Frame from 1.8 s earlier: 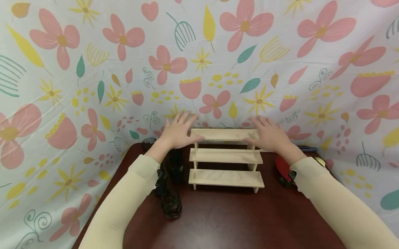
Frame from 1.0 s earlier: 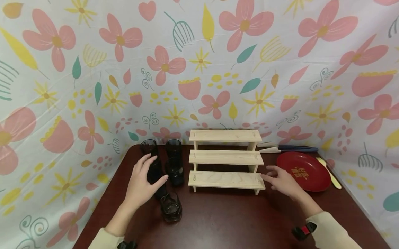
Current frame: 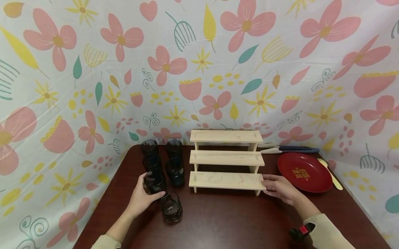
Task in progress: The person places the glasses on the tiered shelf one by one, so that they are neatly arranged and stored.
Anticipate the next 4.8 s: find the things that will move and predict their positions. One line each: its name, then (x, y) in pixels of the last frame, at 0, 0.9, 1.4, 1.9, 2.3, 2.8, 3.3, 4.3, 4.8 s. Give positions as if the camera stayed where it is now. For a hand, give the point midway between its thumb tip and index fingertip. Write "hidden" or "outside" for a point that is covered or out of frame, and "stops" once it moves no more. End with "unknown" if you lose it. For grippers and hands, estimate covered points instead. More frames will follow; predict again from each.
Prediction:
blue-gray tumbler glass: (156, 185) (154, 181) (151, 171) (159, 155) (177, 142) (208, 130) (234, 125) (246, 123) (245, 124)
left hand: (164, 182) (163, 179) (159, 169) (169, 154) (186, 141) (217, 129) (242, 123) (252, 120) (247, 123)

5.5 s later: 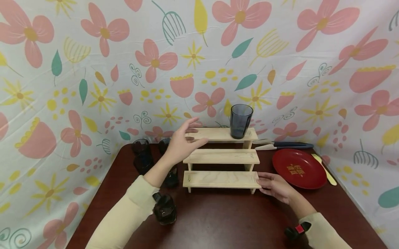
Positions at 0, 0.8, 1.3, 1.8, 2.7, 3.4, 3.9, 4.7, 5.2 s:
blue-gray tumbler glass: (143, 167) (143, 167) (143, 167) (145, 170) (142, 170) (134, 157) (140, 144) (178, 120) (199, 119)
left hand: (210, 128) (150, 151) (146, 163) (151, 167) (150, 168) (143, 157) (148, 143) (185, 119) (206, 117)

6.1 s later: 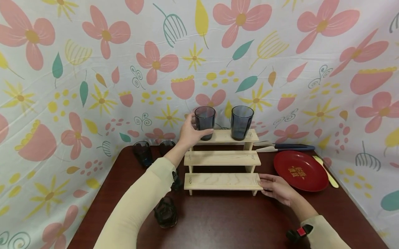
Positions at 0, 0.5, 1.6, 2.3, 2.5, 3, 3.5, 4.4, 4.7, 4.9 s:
faceted smoky brown glass: (166, 212) (166, 212) (166, 212) (166, 212) (166, 212) (163, 214) (165, 216) (183, 206) (194, 194) (202, 184)
left hand: (211, 120) (210, 118) (193, 155) (181, 199) (179, 207) (175, 211) (177, 213) (193, 204) (203, 192) (210, 182)

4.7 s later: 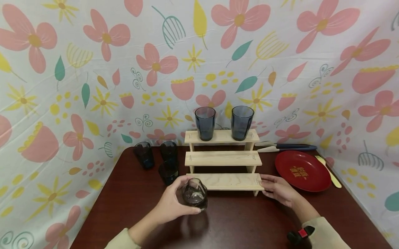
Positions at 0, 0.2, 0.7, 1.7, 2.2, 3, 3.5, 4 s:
faceted smoky brown glass: (194, 194) (202, 185) (219, 164) (240, 153) stops
left hand: (203, 192) (210, 182) (227, 161) (249, 149) (250, 149) (232, 147) (207, 151) (178, 158)

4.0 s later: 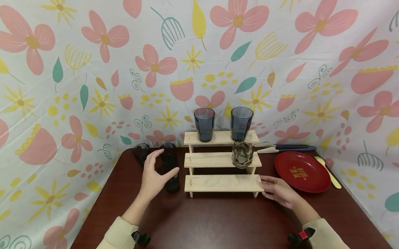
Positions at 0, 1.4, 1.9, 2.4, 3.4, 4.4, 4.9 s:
gray-green tumbler glass: (170, 178) (167, 177) (169, 177) (170, 169) (197, 150) (206, 149) (206, 150)
left hand: (177, 159) (176, 175) (177, 176) (177, 166) (204, 148) (212, 147) (205, 150)

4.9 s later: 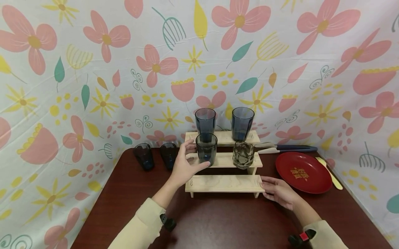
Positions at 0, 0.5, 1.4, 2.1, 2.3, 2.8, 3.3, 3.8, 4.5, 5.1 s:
dark tumbler glass with blue base: (144, 156) (144, 156) (144, 156) (143, 157) (143, 157) (141, 158) (143, 156) (159, 165) (202, 177) (236, 176)
left hand: (206, 150) (176, 145) (146, 145) (149, 150) (149, 151) (146, 151) (149, 149) (166, 159) (210, 173) (245, 170)

